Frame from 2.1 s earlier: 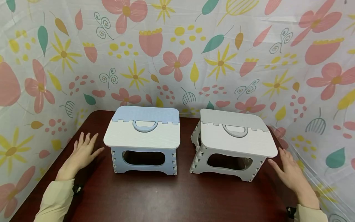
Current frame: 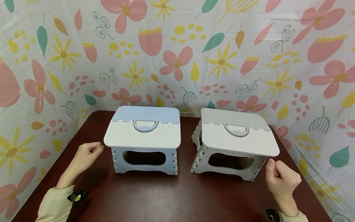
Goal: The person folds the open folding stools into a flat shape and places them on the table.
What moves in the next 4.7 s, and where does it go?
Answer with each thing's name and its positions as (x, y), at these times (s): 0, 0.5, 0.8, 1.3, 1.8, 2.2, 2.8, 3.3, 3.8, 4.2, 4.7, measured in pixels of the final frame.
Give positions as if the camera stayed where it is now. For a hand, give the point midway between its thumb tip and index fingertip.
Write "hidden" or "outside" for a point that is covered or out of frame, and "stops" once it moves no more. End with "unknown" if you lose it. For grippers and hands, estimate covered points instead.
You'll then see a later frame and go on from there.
left hand: (104, 150) (109, 154) (108, 156) (111, 159) (113, 151) (117, 145) (126, 149) (129, 155) (130, 160) stops
right hand: (282, 169) (258, 171) (244, 175) (231, 177) (215, 177) (200, 171) (188, 163) (185, 161) (181, 160) (177, 160) (174, 161)

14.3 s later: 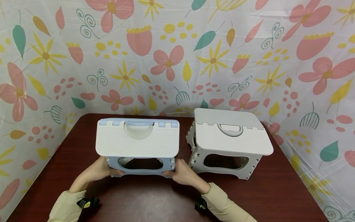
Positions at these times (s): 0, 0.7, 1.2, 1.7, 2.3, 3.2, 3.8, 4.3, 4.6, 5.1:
left hand: (129, 161) (130, 161) (130, 161) (130, 160) (130, 162) (133, 167) (130, 161) (123, 166) stops
right hand: (169, 168) (169, 170) (169, 170) (169, 169) (169, 169) (168, 167) (168, 169) (171, 171) (173, 171) (174, 173)

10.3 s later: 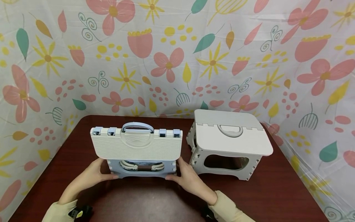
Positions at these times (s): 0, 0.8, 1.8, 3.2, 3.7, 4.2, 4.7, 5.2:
left hand: (123, 161) (123, 163) (124, 165) (124, 169) (124, 168) (124, 167) stops

